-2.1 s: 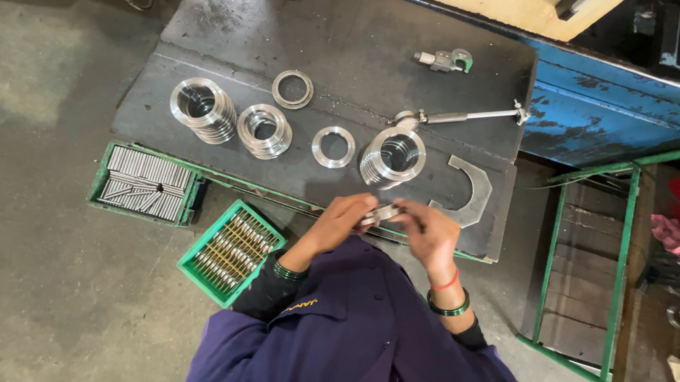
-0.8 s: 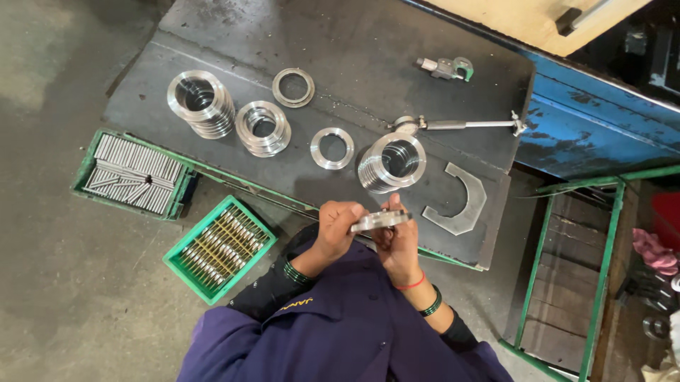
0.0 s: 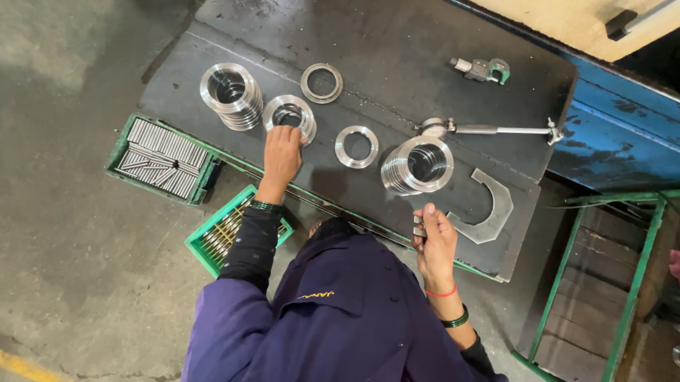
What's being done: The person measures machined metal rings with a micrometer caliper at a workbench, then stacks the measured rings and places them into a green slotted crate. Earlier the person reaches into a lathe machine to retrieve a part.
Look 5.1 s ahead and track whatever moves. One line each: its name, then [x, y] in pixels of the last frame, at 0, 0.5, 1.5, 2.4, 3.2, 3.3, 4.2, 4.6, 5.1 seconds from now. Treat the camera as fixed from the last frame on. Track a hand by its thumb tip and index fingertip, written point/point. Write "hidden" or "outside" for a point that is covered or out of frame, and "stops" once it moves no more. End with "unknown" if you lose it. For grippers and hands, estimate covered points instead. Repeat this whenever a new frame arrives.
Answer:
machined steel ring: [426, 163] [426, 163] [359, 183] [399, 223] [402, 239] [401, 237] [355, 193] [282, 110] [287, 113]
small H-shaped metal gauge: [419, 226] [415, 227] [408, 220] [428, 226] [428, 241] [428, 238] [408, 228] [415, 229] [416, 231]
left hand: [307, 135]/[302, 129] [311, 129]/[305, 116] [359, 168]/[362, 180] [380, 209]/[368, 226] [398, 226]/[382, 238] [397, 223]/[380, 236] [338, 176]/[342, 197] [312, 117]/[298, 115] [314, 140]/[304, 118]
right hand: [432, 207]/[417, 216] [428, 209]/[414, 216] [403, 203]/[407, 206] [436, 212]/[427, 215] [428, 224]/[432, 228] [432, 222]/[432, 226] [421, 208]/[407, 217] [429, 213]/[416, 222] [431, 216]/[417, 224]

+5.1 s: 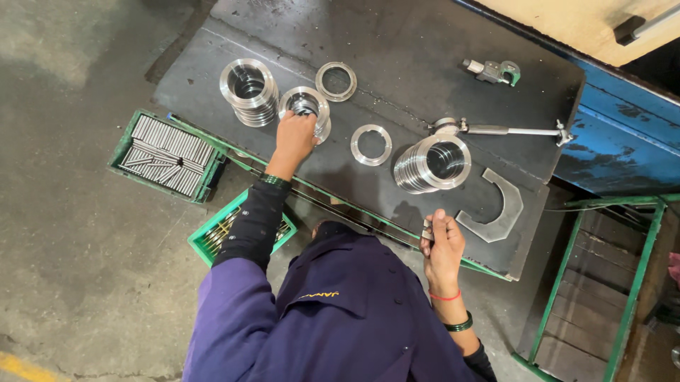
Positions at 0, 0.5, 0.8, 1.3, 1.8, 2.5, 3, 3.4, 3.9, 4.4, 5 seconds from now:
small H-shaped metal gauge: [427, 229] [420, 226] [390, 203] [348, 108] stops
thick stack of steel rings: [304, 114] [303, 112] [298, 112] [268, 190] [241, 234] [290, 211] [362, 250] [391, 291] [396, 262] [383, 267] [370, 283]
short stack of three steel rings: [309, 126] [309, 126] [309, 126] [309, 126] [310, 124] [367, 197] outside outside outside outside outside
left hand: [327, 137]/[318, 116] [324, 127]/[316, 120] [322, 125]/[307, 122] [281, 191]/[282, 193] [256, 227]/[256, 229] [303, 219]/[300, 222] [371, 253]/[367, 257] [401, 292]/[394, 294] [407, 262]/[398, 266] [392, 263]/[386, 269] [383, 281]/[375, 285]
right hand: [443, 214]/[429, 222] [433, 209]/[422, 218] [391, 185]/[387, 188] [340, 100]/[338, 85] [303, 152]/[309, 136] [366, 207]/[362, 204] outside outside outside outside outside

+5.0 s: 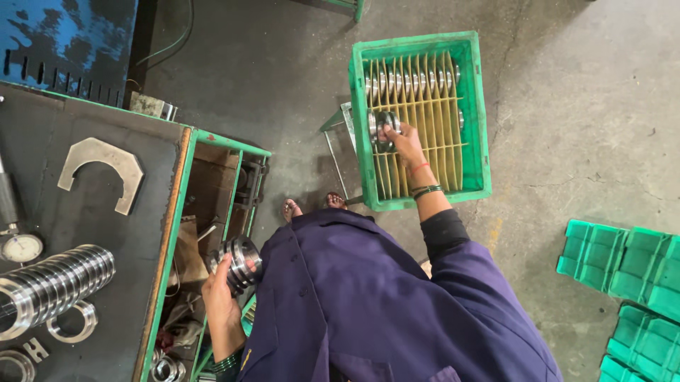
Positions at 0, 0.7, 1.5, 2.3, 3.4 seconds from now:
thick stack of steel rings: [237, 263] [235, 263] [231, 266] [234, 239] [310, 198]
left hand: [226, 257]/[239, 257] [223, 257]/[237, 256] [219, 260]/[233, 259] [233, 232]/[242, 229] [324, 223]/[314, 206]
right hand: [379, 119]/[376, 121] [383, 120]/[383, 125] [383, 120]/[393, 109] [341, 143]/[331, 150] [325, 201]/[323, 173]

